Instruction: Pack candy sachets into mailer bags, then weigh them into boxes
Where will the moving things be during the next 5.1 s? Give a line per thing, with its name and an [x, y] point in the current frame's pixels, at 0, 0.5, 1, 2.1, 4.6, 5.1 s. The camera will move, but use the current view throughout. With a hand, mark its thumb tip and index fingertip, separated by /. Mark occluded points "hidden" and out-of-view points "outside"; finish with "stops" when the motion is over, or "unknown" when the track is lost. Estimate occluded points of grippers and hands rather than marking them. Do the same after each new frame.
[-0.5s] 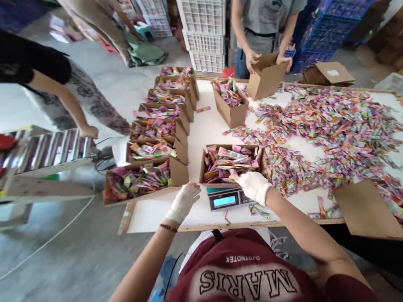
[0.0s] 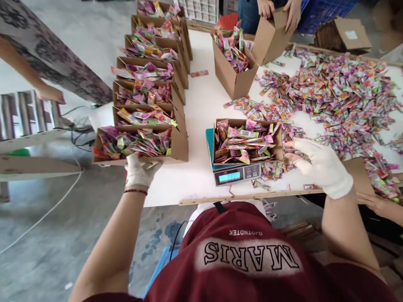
cardboard box of candy sachets: [202, 135] [169, 132] [137, 129] stops
cardboard box of candy sachets: [247, 143] [247, 143] [247, 143] [146, 169] [148, 169] [141, 158]
cardboard box of candy sachets: [368, 180] [368, 180] [368, 180] [311, 188] [246, 142] [246, 142]
right hand: [289, 155]/[283, 146] [266, 144]/[261, 131] [271, 140]/[267, 141] [309, 190]/[310, 190] [373, 159]/[366, 164] [316, 147]/[315, 145]

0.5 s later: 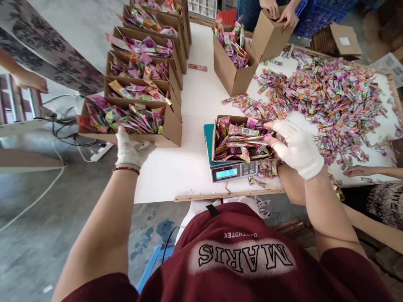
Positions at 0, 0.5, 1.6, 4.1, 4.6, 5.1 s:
cardboard box of candy sachets: [167, 125] [132, 121] stops
cardboard box of candy sachets: [246, 139] [246, 139] [141, 162] [143, 163] [135, 151] [145, 132]
cardboard box of candy sachets: [302, 185] [302, 185] [305, 185] [245, 137] stops
right hand: [267, 138]/[262, 126] [270, 136]/[266, 137] [303, 187]/[304, 187] [362, 157]/[356, 162] [311, 144]/[311, 143] [296, 140]/[295, 131]

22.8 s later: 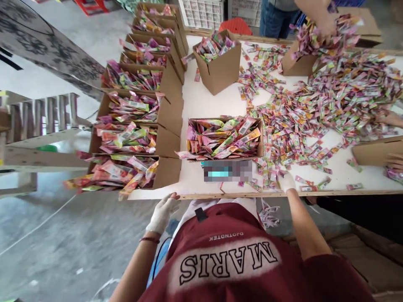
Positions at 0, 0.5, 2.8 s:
cardboard box of candy sachets: [225, 138] [225, 138] [87, 187]
pink candy sachet: [281, 171] [302, 136] hidden
left hand: [178, 195]/[177, 194] [175, 194]/[176, 194] [116, 193]/[119, 193]
right hand: [276, 171]/[279, 172] [297, 141]/[297, 137] [129, 186]/[120, 178]

